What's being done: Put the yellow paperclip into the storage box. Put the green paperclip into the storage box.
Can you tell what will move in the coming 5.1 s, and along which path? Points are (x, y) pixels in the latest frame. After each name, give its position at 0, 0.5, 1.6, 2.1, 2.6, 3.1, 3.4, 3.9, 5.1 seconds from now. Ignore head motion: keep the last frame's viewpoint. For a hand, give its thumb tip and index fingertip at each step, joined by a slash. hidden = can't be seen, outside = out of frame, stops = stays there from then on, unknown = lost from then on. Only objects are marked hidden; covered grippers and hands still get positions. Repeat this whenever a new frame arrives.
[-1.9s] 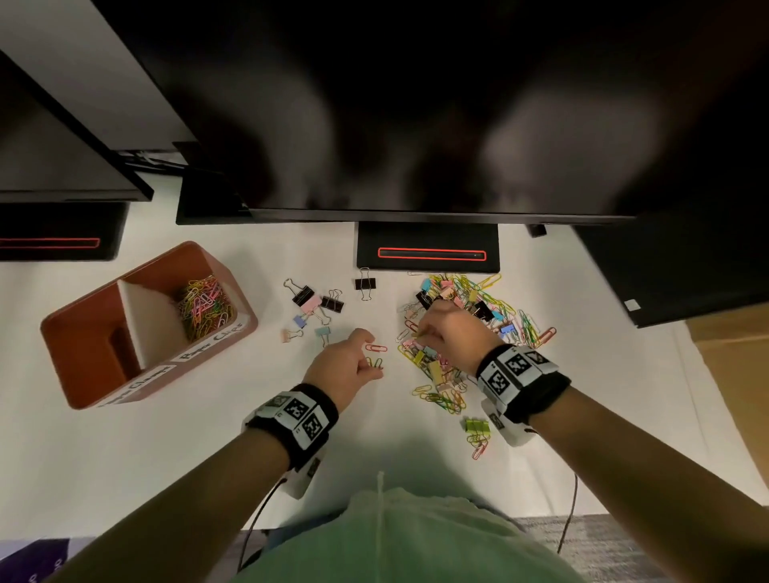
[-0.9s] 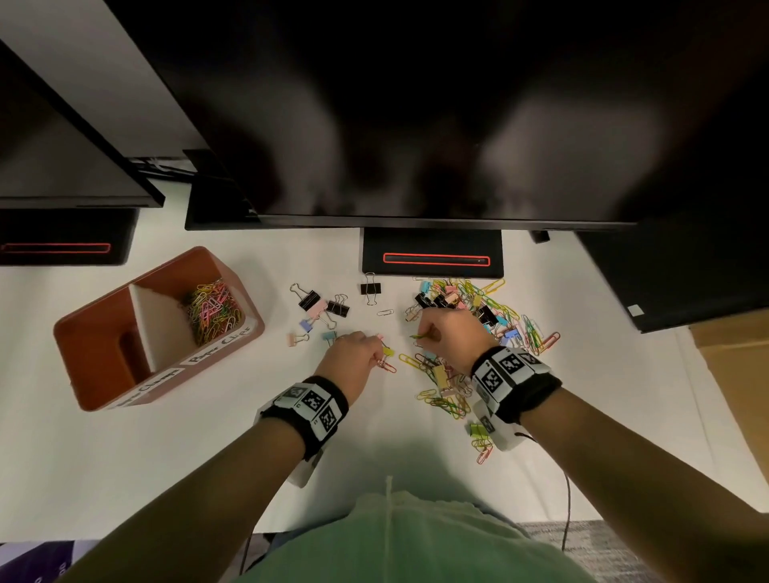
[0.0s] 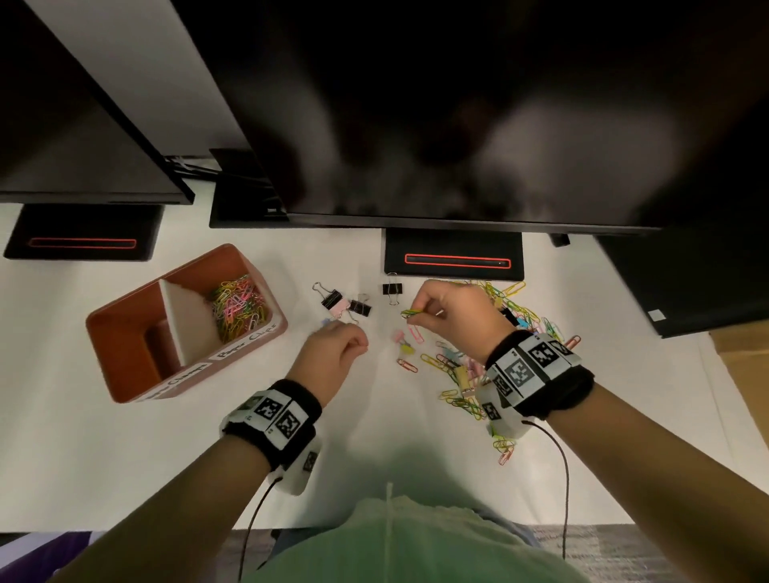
yellow-green paperclip: (411, 313) (214, 287) hidden hidden hidden hidden hidden hidden hidden
yellow paperclip: hidden hidden hidden hidden hidden (521, 304) (521, 304) (521, 309) (500, 329)
left hand: (360, 347)/(364, 346) (189, 292)/(201, 286) (478, 309)/(467, 280) (467, 327)/(455, 304) (466, 313)/(451, 290) (432, 334)/(432, 334) (431, 322)/(436, 327) (427, 321)/(429, 324) (449, 324)/(453, 321)
right hand: (409, 319)/(414, 315) (213, 302)/(220, 281) (479, 309)/(478, 289) (484, 316)/(474, 297) (463, 311)/(454, 286) (493, 329)/(479, 325) (500, 330)/(487, 328) (536, 307)/(526, 304) (509, 326)/(504, 323)

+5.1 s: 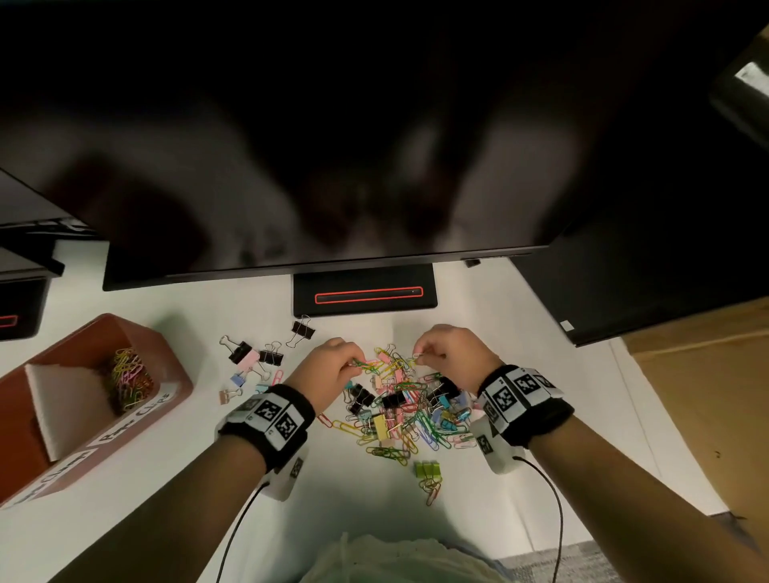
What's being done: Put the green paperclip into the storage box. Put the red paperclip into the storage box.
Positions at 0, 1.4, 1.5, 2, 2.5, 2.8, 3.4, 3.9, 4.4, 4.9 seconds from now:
yellow paperclip: hidden hidden hidden hidden hidden hidden (374, 375) (384, 352) (332, 366) hidden
red paperclip: (324, 421) (324, 421) (324, 421) (324, 421) (324, 421) (324, 421) (306, 420) (292, 419) (284, 416) (301, 419)
black binder clip: hidden hidden hidden (329, 383) (313, 360) (288, 351) (298, 351) stops
left hand: (358, 364)/(364, 360) (89, 395)/(93, 362) (140, 395)/(144, 365) (326, 392)/(328, 363) (306, 363)/(307, 358) (282, 365)/(281, 346) (323, 416)/(298, 387) (292, 422)/(288, 406) (279, 419)/(274, 412) (294, 419)/(290, 420)
right hand: (418, 358)/(415, 355) (145, 362)/(141, 353) (242, 353)/(234, 341) (381, 364)/(376, 345) (427, 333)/(423, 323) (389, 363)/(380, 340) (384, 378)/(380, 371) (384, 366)/(383, 359) (337, 373)/(327, 358) (312, 380)/(314, 367)

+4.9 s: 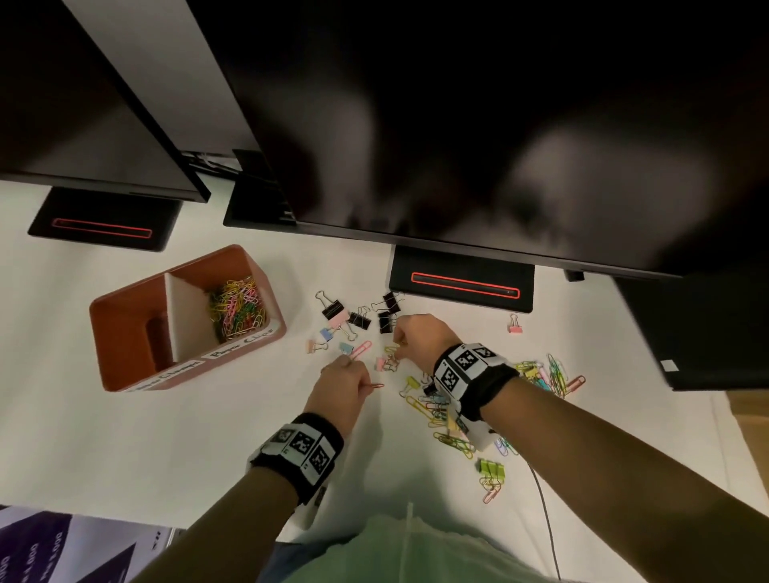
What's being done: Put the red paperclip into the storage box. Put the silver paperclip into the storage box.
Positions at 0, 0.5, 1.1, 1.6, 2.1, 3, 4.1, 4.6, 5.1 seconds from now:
pink paperclip: (362, 349) (364, 346) (357, 354) (209, 288) hidden hidden hidden hidden hidden
yellow paperclip: hidden hidden hidden hidden hidden hidden (469, 364) (442, 383) (471, 380)
left hand: (372, 384)/(368, 384) (358, 350)/(360, 346) (354, 354)/(353, 354) (210, 299)/(207, 297) (245, 302)/(256, 284) (469, 358)/(473, 351) (433, 357)/(441, 342) (422, 414)/(426, 398) (409, 398)/(405, 393)
right hand: (395, 352)/(398, 340) (409, 346)/(402, 345) (415, 358)/(408, 356) (292, 306)/(293, 303) (280, 309)/(276, 293) (517, 363)/(512, 351) (487, 359)/(477, 359) (449, 387)/(442, 382) (483, 381)/(471, 371)

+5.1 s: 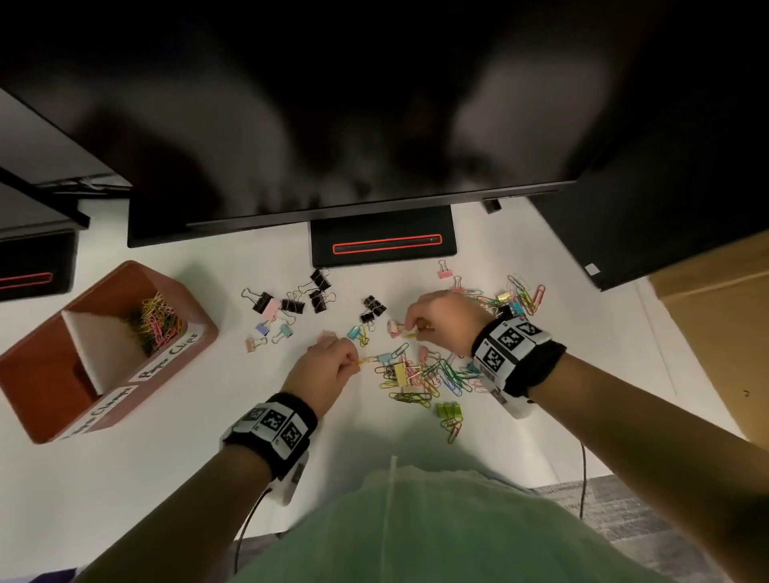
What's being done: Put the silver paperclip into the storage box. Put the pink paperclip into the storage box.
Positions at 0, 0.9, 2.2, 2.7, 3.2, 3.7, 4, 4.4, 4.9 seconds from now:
yellow paperclip: (410, 334) (400, 348) (403, 341) (413, 340) (423, 339) (429, 324) (430, 322) (314, 317) (113, 312)
yellow paperclip: hidden hidden hidden hidden hidden (405, 365) (402, 365) (256, 358) (104, 335)
left hand: (356, 367)/(352, 364) (363, 325)/(356, 324) (364, 309)/(355, 302) (367, 324)/(360, 324) (391, 371)/(386, 368) (397, 366)/(392, 366) (389, 365)/(387, 364) (277, 357)/(265, 360) (114, 339)/(106, 332)
right hand: (420, 332)/(408, 326) (412, 346)/(404, 344) (414, 341)/(401, 339) (416, 345)/(408, 348) (426, 341)/(418, 337) (430, 327)/(426, 325) (430, 328)/(428, 324) (314, 323)/(309, 317) (114, 320)/(101, 292)

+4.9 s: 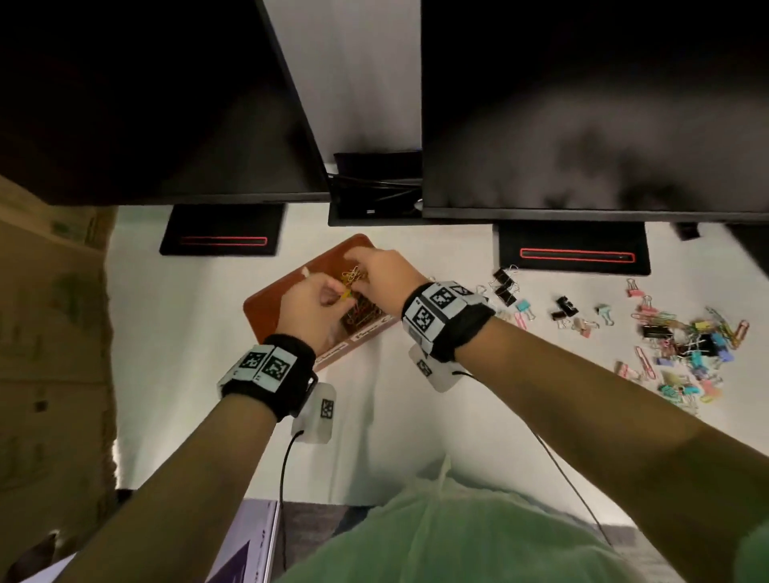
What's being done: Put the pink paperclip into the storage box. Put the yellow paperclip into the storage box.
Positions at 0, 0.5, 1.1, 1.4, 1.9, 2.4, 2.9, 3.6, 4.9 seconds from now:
green paperclip: hidden hidden hidden hidden hidden hidden hidden (611, 404) (446, 294)
pink paperclip: hidden hidden hidden hidden hidden hidden hidden (629, 371) (584, 327)
left hand: (352, 298)/(346, 290) (461, 344)/(466, 334) (532, 344)/(517, 332) (523, 331)/(518, 331) (550, 358)/(545, 355) (584, 352)/(583, 340) (575, 349)/(573, 345) (610, 420)/(611, 397) (444, 304)/(441, 307)
right hand: (357, 280)/(345, 255) (548, 323)/(538, 316) (528, 319)/(526, 318) (600, 323)/(590, 317) (653, 358)/(644, 348) (650, 354)/(636, 354) (660, 407)/(647, 380) (641, 370)/(635, 369) (590, 333)/(585, 331)

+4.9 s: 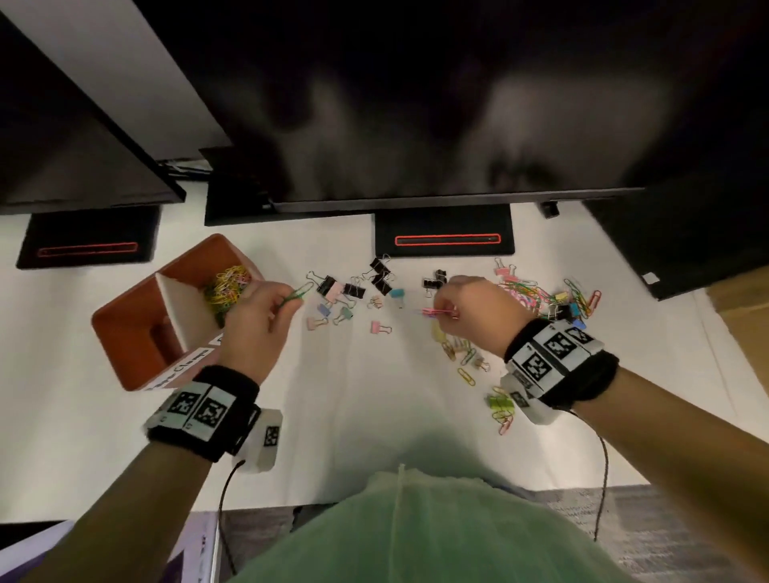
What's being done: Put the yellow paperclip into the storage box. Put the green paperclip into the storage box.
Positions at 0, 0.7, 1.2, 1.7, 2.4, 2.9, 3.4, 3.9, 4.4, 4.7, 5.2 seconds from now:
lime green binder clip: (499, 403) (499, 403) (499, 403) (504, 384) (493, 300) stops
yellow paperclips: hidden hidden hidden (474, 346) (462, 349) (453, 351) (444, 352) (457, 362) (467, 366) (456, 365) (459, 360)
green paperclip: hidden hidden hidden (473, 360) (473, 360) (473, 360) (480, 361) (508, 367) (499, 374) (494, 359) (499, 359)
left hand: (297, 302)/(295, 304) (225, 275)/(237, 273) (428, 329)/(433, 313) (461, 348)/(464, 345) (459, 343)/(453, 333) (449, 356)/(456, 342) (442, 354)/(438, 348) (454, 364)/(450, 361) (466, 369)/(464, 365) (456, 375)/(459, 359) (457, 361)/(453, 355)
right hand: (442, 318)/(439, 316) (276, 273)/(276, 267) (497, 394)/(499, 369) (508, 402)/(503, 389) (485, 371)/(476, 363) (486, 349)/(472, 338) (487, 357)/(481, 361) (515, 367)/(501, 354) (506, 371)/(501, 369) (504, 359)/(491, 348) (508, 353)/(498, 355)

